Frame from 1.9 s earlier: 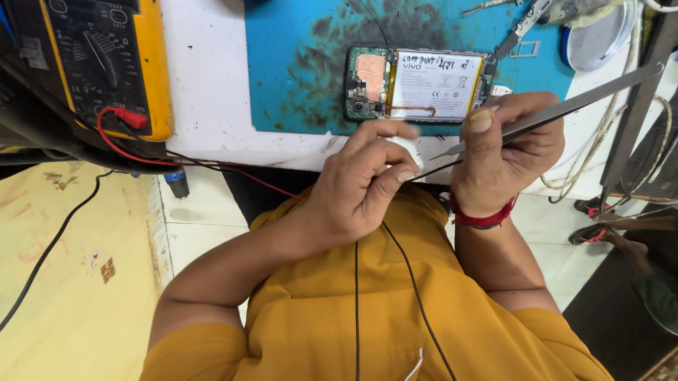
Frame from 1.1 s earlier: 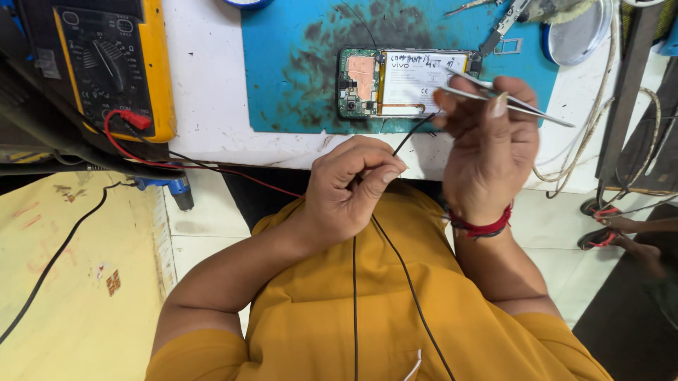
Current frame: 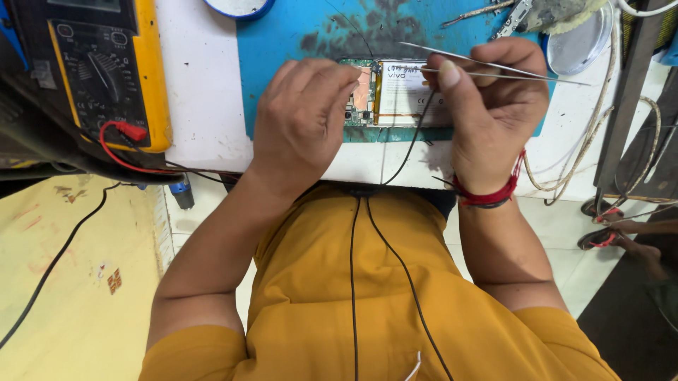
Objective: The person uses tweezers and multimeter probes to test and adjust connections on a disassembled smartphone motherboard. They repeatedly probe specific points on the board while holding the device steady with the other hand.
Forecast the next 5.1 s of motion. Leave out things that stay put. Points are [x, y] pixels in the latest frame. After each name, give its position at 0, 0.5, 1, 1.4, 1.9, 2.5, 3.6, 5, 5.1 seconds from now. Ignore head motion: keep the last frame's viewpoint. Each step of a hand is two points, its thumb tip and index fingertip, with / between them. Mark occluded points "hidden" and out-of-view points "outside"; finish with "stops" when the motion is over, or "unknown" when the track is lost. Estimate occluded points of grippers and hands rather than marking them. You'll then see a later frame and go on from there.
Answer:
metal tweezers: [496, 69] [468, 74] [467, 75] [463, 75] [456, 76] [463, 75] [467, 81] [445, 115] [444, 114]
red multimeter probe lead: [143, 169] [124, 152] [126, 150] [125, 151] [128, 154] [126, 156] [130, 165] [324, 85] [324, 84]
black multimeter probe lead: [411, 143] [400, 135] [399, 134] [399, 134] [397, 136] [396, 140] [403, 143] [389, 159] [389, 159]
left hand: [349, 81]/[352, 71] [351, 82]/[361, 65] [352, 82]/[362, 63] [354, 84]/[363, 64] [351, 86]/[361, 65] [348, 87]/[360, 68] [325, 91]/[340, 67] stops
right hand: [450, 69]/[485, 51] [419, 70]/[447, 61] [419, 72]/[445, 66] [415, 73]/[443, 66] [409, 74]/[436, 65] [413, 71]/[442, 62] [419, 76]/[448, 68] [398, 100]/[421, 92] [398, 100]/[421, 92]

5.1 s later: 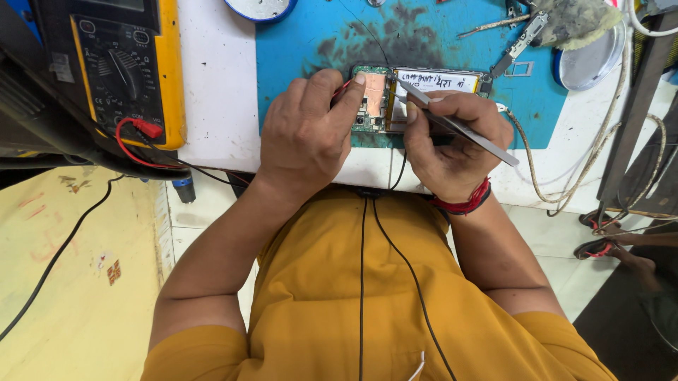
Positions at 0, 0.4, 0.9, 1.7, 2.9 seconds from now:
metal tweezers: [459, 125] [458, 127] [459, 127] [459, 127] [553, 133]
black multimeter probe lead: [403, 167] [402, 168] [403, 168] [403, 169] [426, 171]
left hand: [342, 100]/[358, 74] [342, 100]/[357, 75] [342, 99]/[359, 74] [343, 99]/[358, 75] [341, 90]/[346, 57]
right hand: [413, 109]/[437, 103] [412, 109]/[436, 105] [411, 110]/[437, 105] [413, 107]/[438, 104] [503, 118]/[486, 124]

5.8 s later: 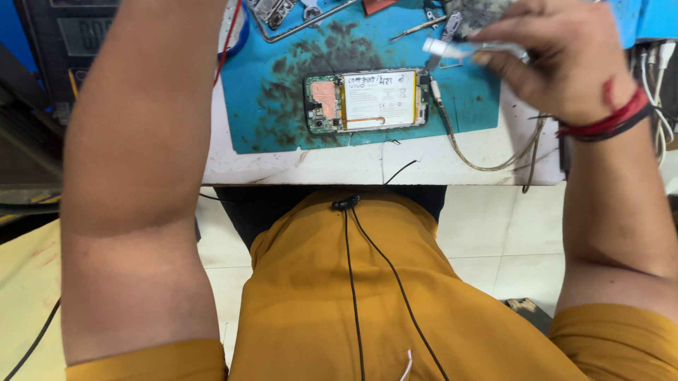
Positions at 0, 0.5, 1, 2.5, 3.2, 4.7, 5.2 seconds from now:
metal tweezers: [493, 47] [462, 91] [464, 116] [585, 133] [473, 179] [533, 196] [447, 176]
red multimeter probe lead: hidden hidden hidden [255, 115] [263, 116] [164, 206] [167, 203]
black multimeter probe lead: [400, 170] [400, 170] [400, 170] [400, 170] hidden [319, 202] [238, 229]
white charging cable: [450, 49] [427, 84] hidden [496, 78] stops
right hand: [496, 52]/[500, 39] [457, 97]/[455, 83] [459, 128]/[459, 112] [521, 119]/[501, 123] [460, 192]/[472, 164] [510, 189]/[532, 168] [460, 185]/[443, 145]

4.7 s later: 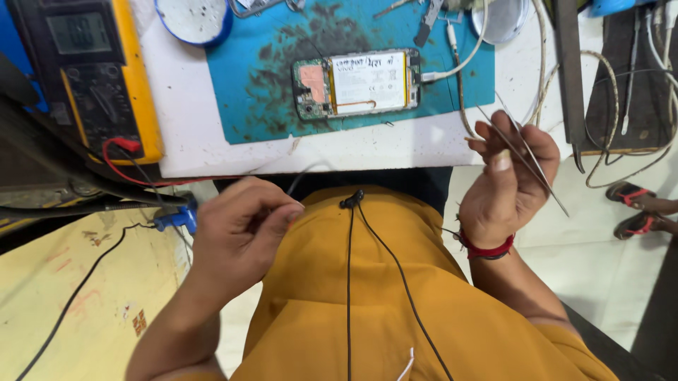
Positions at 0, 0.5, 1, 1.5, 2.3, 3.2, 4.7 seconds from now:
metal tweezers: [524, 159] [429, 140] [473, 75] [482, 66] [414, 74] [390, 89] [383, 92]
red multimeter probe lead: [143, 181] [142, 175] [137, 172] [138, 172] [168, 175] [168, 169] [166, 168]
black multimeter probe lead: [302, 176] [217, 201] [400, 133] [398, 139] [383, 167] [338, 174] [333, 173]
left hand: [297, 211]/[294, 209] [356, 221]/[348, 210] [361, 203]/[352, 194] [357, 202]/[349, 195] [279, 107]/[292, 75] [293, 99]/[301, 83] [295, 102]/[303, 84]
right hand: [499, 154]/[522, 130] [442, 147]/[424, 109] [473, 79]/[457, 47] [495, 65]/[479, 38] [396, 79]/[397, 57] [364, 93]/[374, 76] [361, 92]/[367, 80]

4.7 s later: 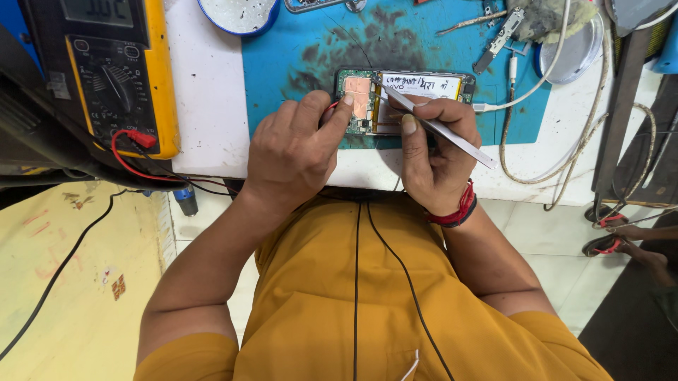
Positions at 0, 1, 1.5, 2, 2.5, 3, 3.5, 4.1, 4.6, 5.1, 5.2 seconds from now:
metal tweezers: [436, 126] [479, 69] [410, 44] [409, 51] [393, 51] [395, 44] [482, 96] [491, 131] [515, 107] [475, 110] [470, 112]
red multimeter probe lead: [180, 179] [180, 176] [162, 181] [167, 182] [170, 174] [166, 178] [243, 198] [250, 195] [173, 184] [179, 178] [180, 179]
black multimeter probe lead: [366, 201] [430, 185] [425, 172] [420, 173] [418, 170] [426, 170] [434, 183] [425, 166] [424, 170] [416, 164] [413, 166]
left hand: [334, 117]/[347, 99] [332, 113]/[347, 97] [329, 113]/[345, 94] [328, 113]/[344, 94] [329, 108]/[343, 93] [330, 109]/[345, 92] [422, 202]/[421, 186] [414, 197]/[408, 191] [333, 115]/[338, 105] [324, 104]/[339, 81] [323, 105]/[341, 79]
right hand: [410, 119]/[422, 110] [449, 88]/[450, 102] [371, 77]/[411, 76] [373, 85]/[413, 81] [372, 85]/[414, 82] [374, 83]/[418, 79] [512, 89]/[468, 109] [458, 150]/[477, 113] [470, 107]/[497, 93] [434, 110]/[459, 98] [430, 112]/[455, 100]

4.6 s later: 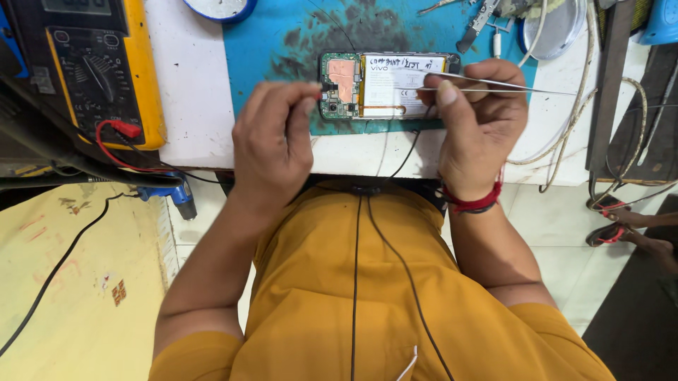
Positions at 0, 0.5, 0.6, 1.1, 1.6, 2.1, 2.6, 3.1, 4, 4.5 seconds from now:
metal tweezers: [493, 86] [454, 91] [449, 93] [432, 103] [424, 111] [422, 111] [419, 115] stops
black multimeter probe lead: [408, 155] [399, 149] [397, 151] [384, 154] [378, 160] stops
left hand: [313, 101]/[317, 90] [305, 93]/[318, 68] [305, 93]/[320, 66] stops
right hand: [448, 88]/[474, 73] [414, 93]/[437, 80] [410, 96]/[433, 82] [386, 102]/[408, 85] [379, 100]/[400, 88] stops

